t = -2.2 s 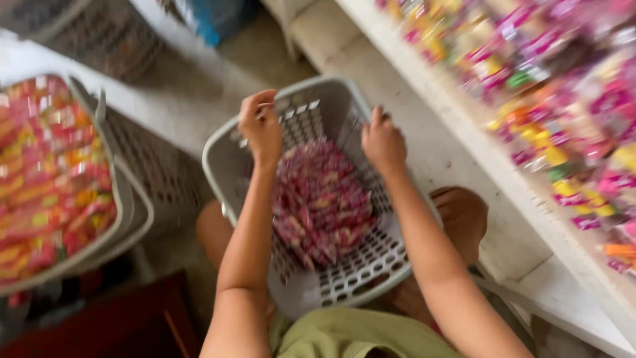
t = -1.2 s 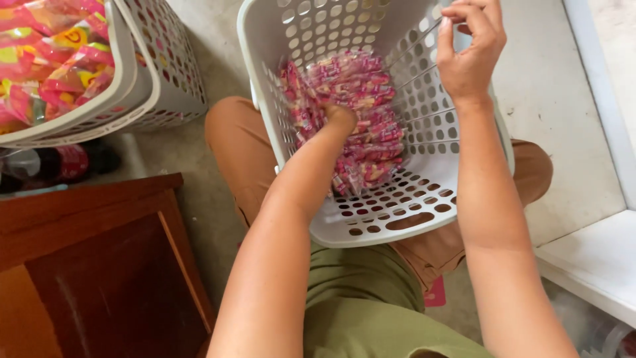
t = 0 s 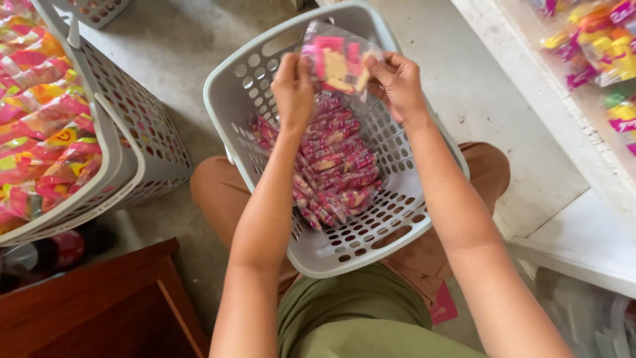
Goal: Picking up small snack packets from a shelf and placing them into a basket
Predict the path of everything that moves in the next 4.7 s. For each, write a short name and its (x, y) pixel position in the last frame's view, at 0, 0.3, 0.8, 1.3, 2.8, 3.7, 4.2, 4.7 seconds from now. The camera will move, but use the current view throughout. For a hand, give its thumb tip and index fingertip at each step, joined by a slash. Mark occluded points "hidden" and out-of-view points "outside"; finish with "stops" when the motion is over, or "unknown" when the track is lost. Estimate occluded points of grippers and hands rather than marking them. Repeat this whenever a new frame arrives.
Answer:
clear packet of pink and cream snacks: (339, 63) (334, 57) (357, 61) (344, 78) (366, 63) outside outside hidden
left hand: (309, 61)/(313, 64) (297, 54)/(308, 64) (314, 58)/(310, 76) (301, 45)/(304, 74) (310, 34)/(319, 60) (388, 128)/(385, 128) (365, 121)/(365, 118) (347, 96)/(346, 92)
right hand: (368, 66)/(369, 61) (378, 48)/(369, 48) (412, 30)/(398, 52) (390, 32)/(388, 54) (408, 40)/(385, 30) outside outside (536, 82)/(564, 54)

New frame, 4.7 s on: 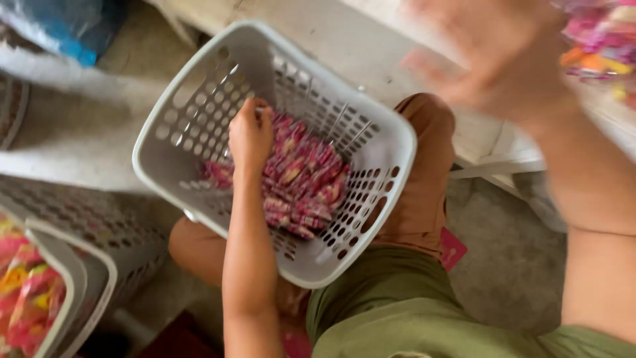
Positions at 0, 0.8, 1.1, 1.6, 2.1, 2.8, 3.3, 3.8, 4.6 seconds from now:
clear packet of pink and cream snacks: hidden (274, 137) (269, 100) (242, 101) (225, 103) outside hidden hidden hidden
left hand: (266, 113)/(264, 109) (269, 107)/(267, 112) (232, 96)/(248, 99) (195, 89)/(209, 92) (166, 107)/(185, 112) outside unknown
right hand: (410, 40)/(418, 7) (291, 133)/(290, 140) (289, 68)/(286, 77) (272, 59)/(271, 69) (259, 49)/(261, 57) (282, 36)/(274, 30) (262, 116)/(251, 98) (271, 75)/(254, 56) (262, 48)/(278, 63)

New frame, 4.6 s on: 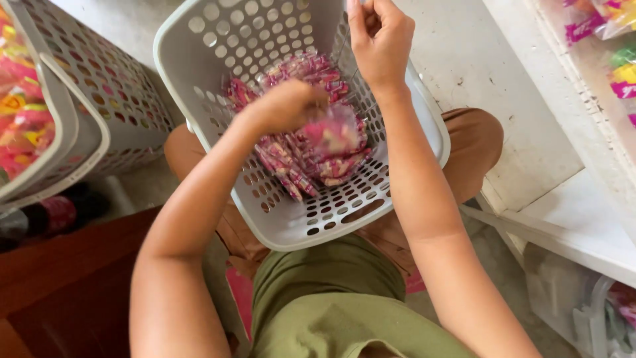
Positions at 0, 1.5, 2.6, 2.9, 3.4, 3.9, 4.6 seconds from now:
clear packet of pink and cream snacks: (331, 132) (310, 7) hidden hidden hidden hidden hidden
left hand: (316, 113)/(321, 115) outside unknown
right hand: (351, 2)/(359, 29) outside (318, 19)/outside (319, 35)/outside (325, 42)/outside (321, 36)/(319, 31) (296, 42)/(296, 36)

